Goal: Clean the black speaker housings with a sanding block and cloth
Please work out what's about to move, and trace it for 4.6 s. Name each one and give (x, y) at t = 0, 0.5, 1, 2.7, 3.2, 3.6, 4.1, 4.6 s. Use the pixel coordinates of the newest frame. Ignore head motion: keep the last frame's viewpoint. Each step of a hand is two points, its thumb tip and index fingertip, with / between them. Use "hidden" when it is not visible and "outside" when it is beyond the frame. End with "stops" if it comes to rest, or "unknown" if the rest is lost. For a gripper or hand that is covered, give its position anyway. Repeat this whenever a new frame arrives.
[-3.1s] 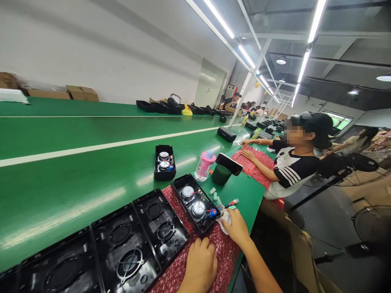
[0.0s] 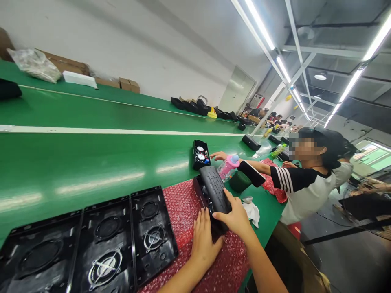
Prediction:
black speaker housing: (206, 205) (209, 206) (209, 204) (211, 204) (195, 194) (182, 210) (208, 205) (151, 205)
left hand: (218, 235)/(207, 211) (218, 231)/(209, 209) (219, 229)/(209, 209) (214, 208)/(193, 187) (172, 196)/(171, 172) (164, 207)/(184, 210) (191, 232)/(194, 189) (113, 185)/(168, 187)
right hand: (216, 212)/(225, 189) (212, 213)/(222, 191) (212, 210)/(222, 191) (228, 195)/(211, 178) (220, 195)/(204, 163) (215, 210)/(211, 164) (217, 225)/(254, 175) outside/(127, 290)

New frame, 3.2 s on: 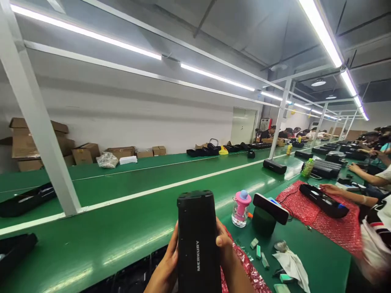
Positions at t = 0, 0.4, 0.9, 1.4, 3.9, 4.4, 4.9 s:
black speaker housing: (199, 244) (187, 264) (205, 255) (162, 260) outside outside outside
left hand: (175, 249)/(180, 223) (174, 263)/(197, 267) (191, 290)/(200, 239) (134, 243)/(176, 239) unknown
right hand: (214, 242)/(202, 210) (205, 258)/(204, 210) (199, 274)/(231, 215) outside outside/(255, 289) outside (256, 242)/(263, 249)

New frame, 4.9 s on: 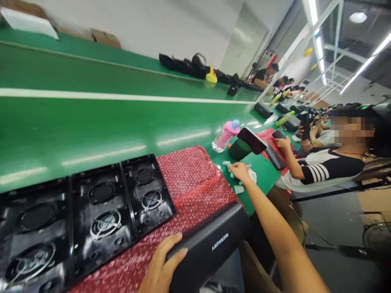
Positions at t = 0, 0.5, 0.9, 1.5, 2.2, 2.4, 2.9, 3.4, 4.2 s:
small teal sanding block: (232, 173) (214, 281) (205, 272) (200, 281) (202, 286) (194, 284) (205, 285) (189, 282) (205, 267)
right hand: (227, 163)/(231, 167) (225, 286)/(216, 273) (217, 278)/(204, 282) (209, 285)/outside outside outside outside (196, 287)/outside (215, 276)/(208, 272)

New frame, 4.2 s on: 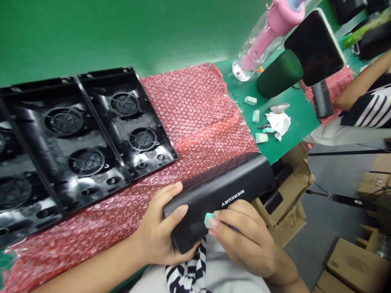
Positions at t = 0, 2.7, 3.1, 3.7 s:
black speaker housing: (219, 202) (205, 199) (207, 200) (212, 202)
black speaker cover panel: (214, 177) (200, 180) (202, 180) (206, 180)
small teal sanding block: (211, 220) (275, 190) (261, 200) (251, 221)
right hand: (223, 233)/(214, 228) (270, 198)/(272, 186) (262, 210)/(263, 198) (252, 221)/(253, 211)

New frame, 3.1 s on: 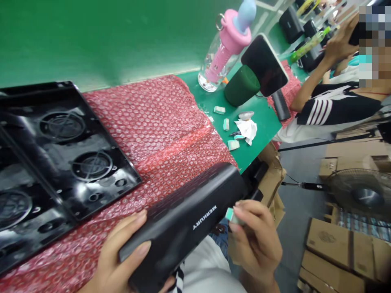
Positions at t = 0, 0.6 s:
small teal sanding block: (233, 216) (224, 242)
right hand: (235, 226)/(233, 215) (226, 240)/(224, 232)

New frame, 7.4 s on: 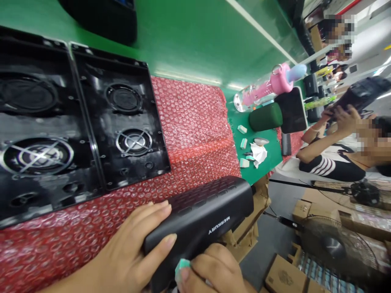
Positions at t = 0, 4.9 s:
black speaker housing: (199, 230) (203, 219)
black speaker cover panel: (197, 199) (205, 231)
left hand: (162, 260)/(177, 241) (151, 256)/(125, 206)
right hand: (192, 270)/(185, 280) (233, 216)/(242, 180)

